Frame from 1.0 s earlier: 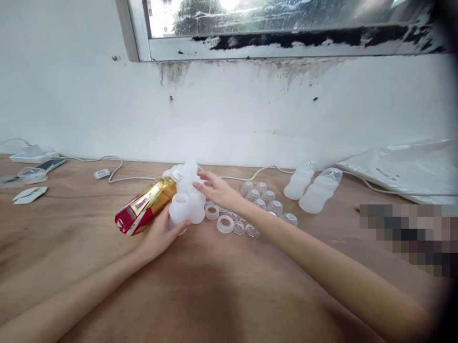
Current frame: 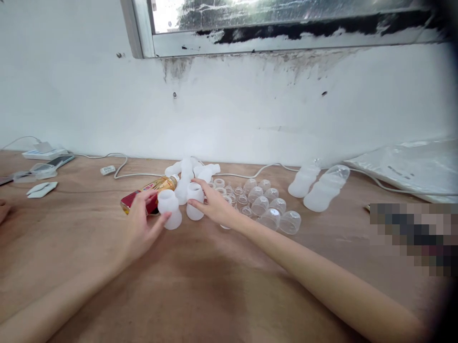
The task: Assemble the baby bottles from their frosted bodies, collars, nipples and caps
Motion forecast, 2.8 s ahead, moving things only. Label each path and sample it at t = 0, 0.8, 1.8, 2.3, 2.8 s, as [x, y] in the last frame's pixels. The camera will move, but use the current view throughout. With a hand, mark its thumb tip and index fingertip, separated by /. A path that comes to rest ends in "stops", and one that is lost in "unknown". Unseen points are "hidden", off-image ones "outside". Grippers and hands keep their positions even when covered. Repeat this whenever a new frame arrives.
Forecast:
drink bottle with red and gold label: [149, 196] [124, 159] [304, 165] [360, 167] [360, 167]
left hand: [167, 210]/[158, 191] [142, 182]/[108, 153] [160, 231]/[169, 216] [170, 172]/[161, 175] unknown
right hand: [190, 201]/[190, 181] [190, 191]/[197, 158] unknown

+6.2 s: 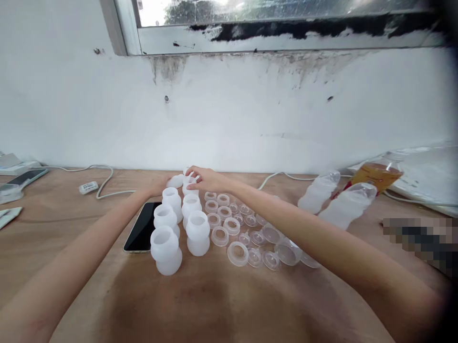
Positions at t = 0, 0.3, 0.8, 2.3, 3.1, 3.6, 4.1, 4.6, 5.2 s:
frosted bottle body: [190, 187] [193, 188] [193, 191] hidden [191, 196] stops
frosted bottle body: [176, 181] [166, 175] [174, 183] [174, 188] stops
left hand: [177, 184]/[175, 179] [171, 182]/[167, 171] [175, 200]/[180, 191] [164, 188]/[180, 186] [141, 188]/[141, 171] outside/[264, 312] [251, 317]/[262, 274] [256, 287]/[248, 247] [248, 278]/[243, 246]
right hand: [188, 188]/[186, 178] [191, 193]/[187, 183] [184, 175]/[188, 173] unknown

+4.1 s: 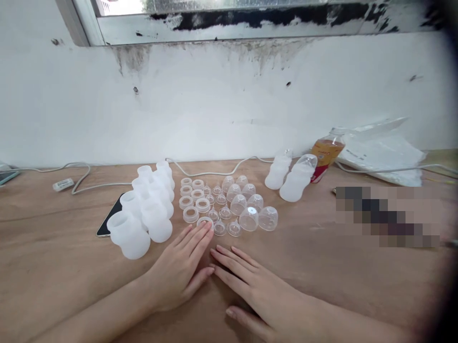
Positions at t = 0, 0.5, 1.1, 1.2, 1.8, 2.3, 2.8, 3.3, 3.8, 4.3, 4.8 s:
clear screw collar ring: [205, 225] hidden hidden hidden [198, 241] [199, 238] [211, 244] [200, 243] [199, 237] [204, 249] [201, 244]
clear silicone nipple: [234, 229] [234, 229] [234, 229] [234, 229] [237, 235] [232, 268] [220, 234] [223, 232] [223, 233] [209, 238] [202, 240]
left hand: [205, 270]/[216, 234] [212, 247]/[208, 216] [208, 243]/[206, 217] [201, 244]/[203, 224] [198, 249]/[195, 246] [200, 247]/[198, 232] [198, 251]/[209, 237] [198, 253]/[205, 233] [195, 249]/[201, 229] [203, 259]/[206, 237] [203, 253]/[202, 233]
right hand: [231, 316]/[209, 266] [229, 311]/[207, 265] [230, 303]/[209, 272] [235, 277]/[218, 256] [243, 235]/[239, 236] [239, 284]/[224, 268] [215, 241]/[219, 227] [219, 239]/[220, 226] [222, 238]/[221, 226] [221, 247]/[204, 236] [217, 256]/[196, 239]

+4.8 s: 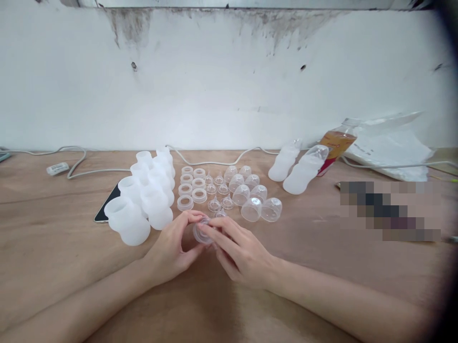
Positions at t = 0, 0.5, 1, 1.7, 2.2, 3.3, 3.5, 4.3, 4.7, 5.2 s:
clear screw collar ring: [204, 232] [208, 236] [206, 236] [207, 237] [207, 235] [213, 240] [215, 244] [210, 243] [210, 237] [211, 236]
clear silicone nipple: [205, 229] [209, 233] [207, 239] [207, 228] [207, 229] [213, 241] [215, 244] [210, 245] [210, 240] [211, 239]
left hand: [205, 241]/[205, 222] [205, 243]/[212, 227] [199, 237]/[204, 238] [197, 239]/[201, 235] [195, 236]/[201, 233] [209, 249]/[209, 241] [208, 253]/[212, 245] [204, 245]/[205, 243] [204, 240]/[205, 237] [202, 240]/[203, 238]
right hand: [221, 245]/[200, 228] [211, 226]/[205, 224] [213, 241]/[209, 236] [216, 241]/[211, 230] [214, 242]/[207, 228] [215, 244]/[206, 234] [216, 251]/[204, 236] [213, 243]/[203, 236] [215, 246]/[201, 230] [216, 246]/[199, 225]

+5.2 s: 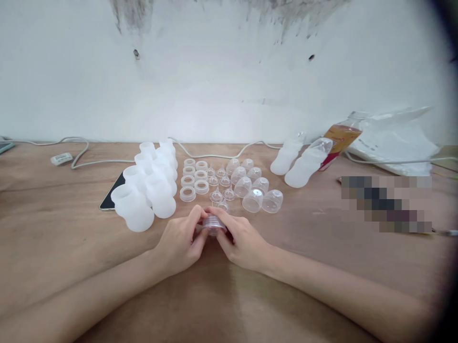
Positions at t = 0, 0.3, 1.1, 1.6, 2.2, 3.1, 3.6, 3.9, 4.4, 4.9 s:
frosted bottle body: [161, 197] [161, 197] [161, 197] [161, 197] [161, 197] [163, 199] [191, 212] [200, 215] [198, 212] [200, 218]
clear screw collar ring: [213, 224] [214, 222] [213, 234] [212, 231] [212, 236] [221, 211] [225, 208] [229, 203] [231, 200] [231, 210]
clear silicone nipple: [213, 226] [214, 224] [214, 235] [212, 225] [211, 226] [226, 206] [230, 205] [233, 200] [234, 198] [242, 208]
left hand: [204, 228]/[205, 225] [206, 226]/[208, 220] [205, 231]/[210, 229] [201, 232]/[206, 230] [207, 235]/[207, 231] [172, 195]/[156, 166] [196, 218]/[193, 185] [209, 232]/[203, 214] [206, 223]/[202, 214] [203, 230]/[193, 205]
right hand: [217, 233]/[201, 213] [217, 228]/[202, 210] [220, 231]/[210, 229] [221, 236]/[206, 224] [223, 239]/[206, 218] [226, 215]/[221, 204] [230, 211]/[227, 205] [237, 204]/[232, 204] [240, 201]/[235, 203] [234, 221]/[229, 197]

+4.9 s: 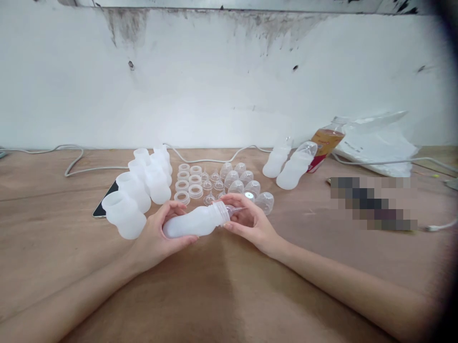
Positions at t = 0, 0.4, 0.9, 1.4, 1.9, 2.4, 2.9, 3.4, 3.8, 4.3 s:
frosted bottle body: [193, 223] [193, 227] [193, 223] [197, 229] [196, 229] [197, 231] [194, 230] [193, 230] [195, 235] [201, 249]
clear screw collar ring: [223, 213] [221, 225] [221, 221] [226, 226] [224, 226] [226, 228] [225, 225] [219, 223] [218, 224] [228, 239]
clear silicone nipple: [233, 212] [233, 225] [234, 225] [235, 226] [236, 227] [236, 226] [236, 226] [230, 222] [227, 222] [235, 236]
left hand: [195, 235]/[187, 210] [196, 234]/[190, 218] [193, 235]/[188, 216] [192, 240]/[193, 223] [195, 243]/[194, 220] [196, 243]/[195, 219] [196, 244]/[196, 215] [198, 242]/[194, 216] [198, 247]/[210, 218] [200, 264]/[216, 229]
right hand: [225, 225]/[221, 201] [222, 238]/[219, 214] [219, 215]/[219, 223] [216, 213]/[228, 236] [216, 239]/[216, 222] [217, 217]/[214, 228] [216, 243]/[216, 225] [212, 235]/[211, 207] [213, 235]/[212, 206] [226, 220]/[221, 238]

